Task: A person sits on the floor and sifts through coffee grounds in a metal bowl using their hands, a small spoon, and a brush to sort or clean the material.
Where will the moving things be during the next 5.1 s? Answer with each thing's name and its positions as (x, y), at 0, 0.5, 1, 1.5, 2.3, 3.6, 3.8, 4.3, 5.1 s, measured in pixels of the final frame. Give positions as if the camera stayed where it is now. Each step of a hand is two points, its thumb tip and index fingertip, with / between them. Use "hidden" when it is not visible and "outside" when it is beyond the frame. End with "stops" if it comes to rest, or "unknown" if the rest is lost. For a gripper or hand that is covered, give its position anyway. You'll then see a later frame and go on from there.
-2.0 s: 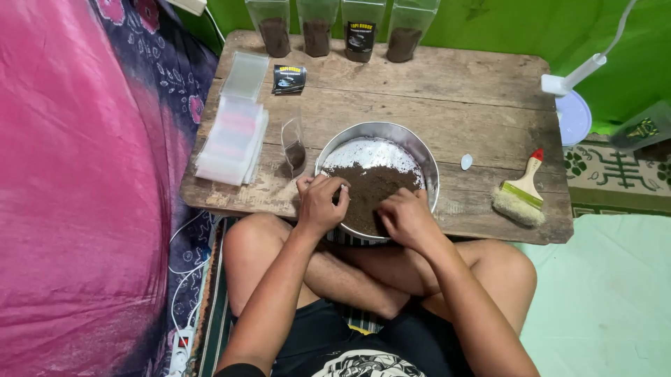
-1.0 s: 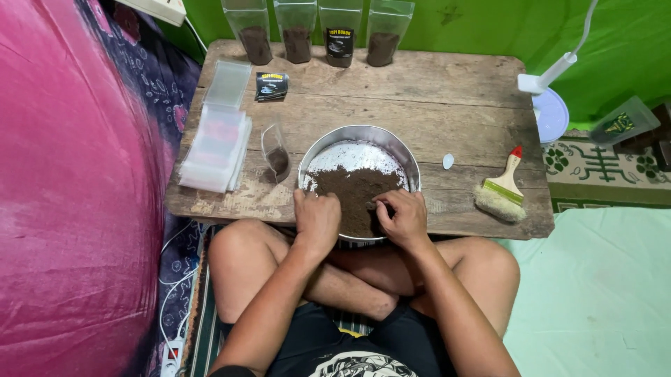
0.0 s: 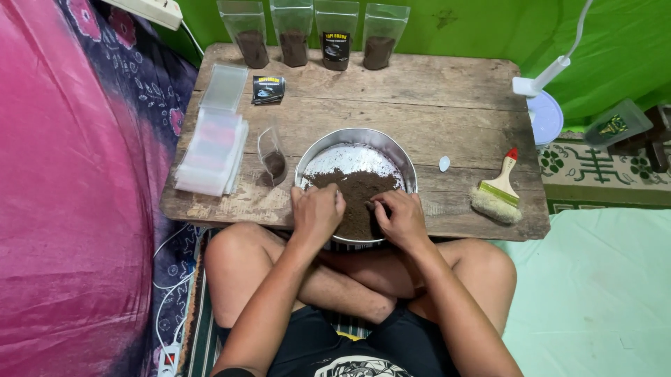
small plastic spoon: (369, 203) (355, 213) (358, 216) (361, 220) (363, 219) hidden hidden hidden hidden
left hand: (338, 197)/(335, 199) (334, 194)/(334, 194) (334, 193)/(335, 194) (334, 193)/(334, 194) (335, 193)/(335, 193) (341, 216)/(336, 218) (334, 205)/(329, 206) (334, 212)/(331, 216) (354, 212)/(349, 214)
right hand: (376, 204)/(372, 203) (360, 216)/(361, 216) (371, 223)/(376, 224) (369, 217)/(371, 219) (371, 216)/(370, 215) (373, 217)/(378, 219) stops

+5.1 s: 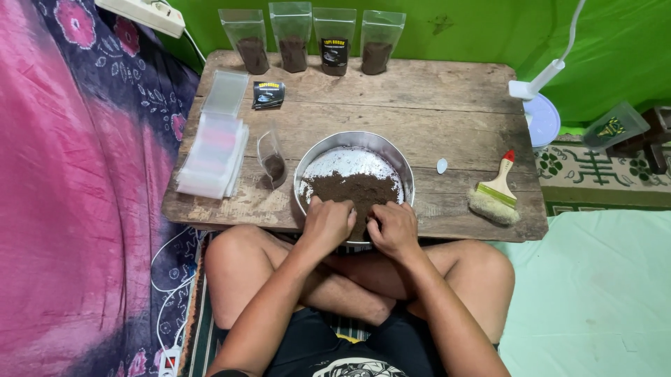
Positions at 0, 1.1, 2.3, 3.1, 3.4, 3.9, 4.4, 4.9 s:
small plastic spoon: hidden (355, 208) (358, 215) (380, 203) hidden hidden hidden hidden
left hand: (353, 213)/(348, 216) (328, 188)/(333, 189) (323, 190)/(329, 191) (321, 189)/(329, 188) (326, 191)/(326, 190) (347, 203)/(343, 206) (339, 203)/(333, 208) (355, 213)/(349, 214)
right hand: (371, 219)/(376, 221) (359, 212)/(359, 211) (363, 213)/(360, 212) (383, 203)/(385, 203) (364, 218)/(366, 221) (375, 209)/(377, 212) stops

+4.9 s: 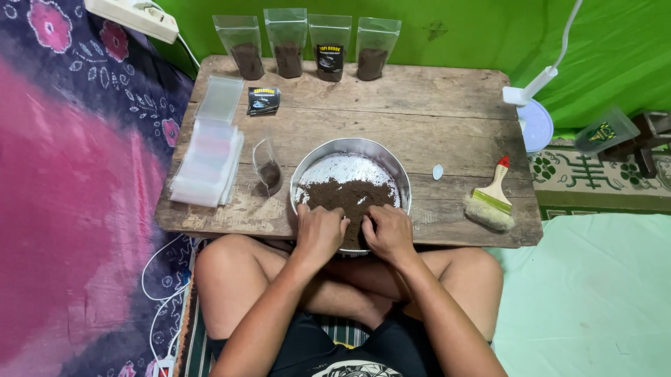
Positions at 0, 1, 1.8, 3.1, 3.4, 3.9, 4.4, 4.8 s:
small plastic spoon: hidden hidden hidden (359, 212) (354, 224) (354, 229) (354, 236) (355, 241)
thin white plastic spoon handle: hidden hidden hidden (329, 205) (329, 205) (333, 218) (337, 232) (340, 245)
left hand: (347, 222)/(341, 223) (343, 217)/(336, 219) (344, 212)/(343, 211) (328, 200)/(329, 199) (329, 199)/(329, 199) (343, 213)/(342, 216) (339, 225)/(333, 225) (341, 238)/(338, 238)
right hand: (366, 218)/(372, 223) (365, 218)/(371, 222) (366, 218)/(372, 223) (364, 208)/(361, 208) (359, 228)/(361, 228) (359, 226)/(362, 227) (359, 225)/(364, 229) (359, 236)/(360, 236)

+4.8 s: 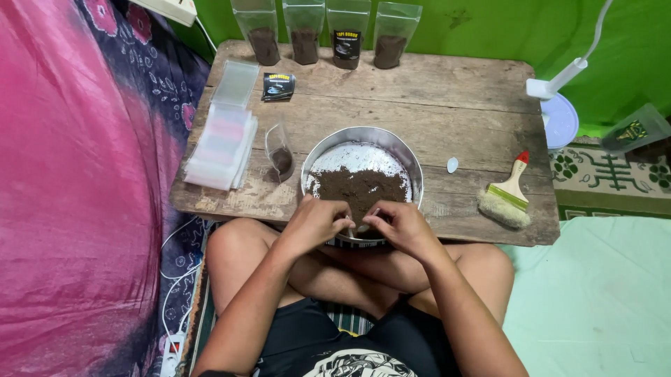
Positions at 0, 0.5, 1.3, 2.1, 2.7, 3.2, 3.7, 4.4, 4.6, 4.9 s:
small plastic spoon: (364, 226) (364, 231) (377, 223) (379, 208) (379, 209) hidden hidden (392, 206) (380, 201) (356, 192)
thin white plastic spoon handle: (349, 229) (343, 228) (351, 230) hidden hidden (335, 189) stops
left hand: (350, 223)/(347, 223) (343, 225)/(343, 219) (353, 233)/(350, 232) (322, 194)/(321, 196) (346, 203)/(342, 205) (334, 187)/(335, 187) (331, 186)/(334, 187) stops
right hand: (368, 221)/(370, 222) (363, 233)/(367, 234) (382, 219)/(382, 220) (380, 208)/(377, 208) (380, 205)/(378, 206) (372, 222)/(376, 221) (368, 211)/(371, 210) (398, 204)/(395, 205) (381, 219)/(382, 220) (368, 199)/(359, 194)

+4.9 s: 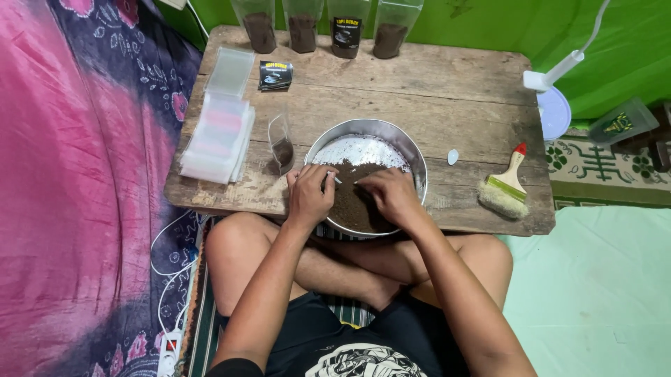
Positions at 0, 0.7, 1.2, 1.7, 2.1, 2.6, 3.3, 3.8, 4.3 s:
small plastic spoon: (359, 183) (390, 201) (390, 200) (390, 203) hidden hidden hidden (367, 207) (379, 221)
left hand: (333, 174)/(337, 174) (350, 204)/(346, 205) (360, 206)/(353, 209) (344, 200)/(341, 203) (347, 191)/(342, 196) (335, 182)/(339, 183) stops
right hand: (371, 191)/(362, 186) (397, 200)/(391, 199) (400, 200)/(393, 201) (397, 201)/(392, 202) (399, 199)/(400, 200) (388, 188)/(385, 186) (388, 202)/(392, 204) (363, 216)/(365, 217) (382, 226)/(388, 229)

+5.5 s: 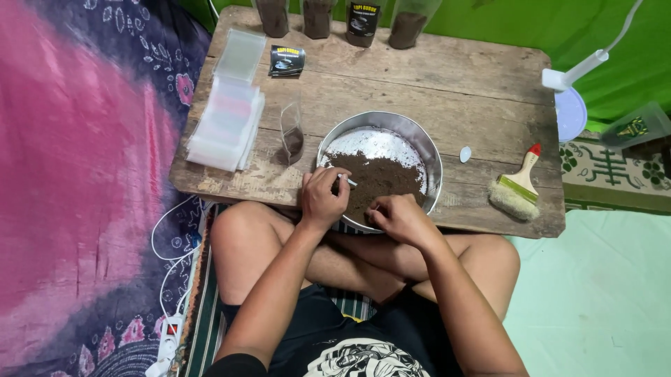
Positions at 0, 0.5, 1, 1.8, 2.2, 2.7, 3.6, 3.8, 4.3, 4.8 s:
small plastic spoon: (371, 214) (383, 201) (399, 194) (393, 197) (371, 162) (333, 192) (390, 189) (394, 192) (395, 195) (400, 185)
thin white plastic spoon handle: (348, 180) (349, 180) (347, 175) (345, 167) (337, 157) (314, 152) (337, 164) (340, 167) (346, 173) (352, 178)
left hand: (344, 175)/(349, 177) (344, 176)/(349, 177) (348, 197)/(347, 199) (346, 166)/(344, 167) (329, 156)/(337, 154) (307, 150)/(316, 146) (337, 163)/(338, 161) (360, 186)/(358, 191) (370, 194)/(366, 197) (352, 178)/(348, 182)
right hand: (372, 216)/(371, 216) (393, 195)/(386, 197) (408, 191)/(405, 190) (402, 195)/(399, 194) (384, 171)/(378, 167) (345, 192)/(344, 196) (399, 192)/(393, 188) (400, 191)/(396, 190) (397, 192)/(395, 192) (403, 183)/(401, 182)

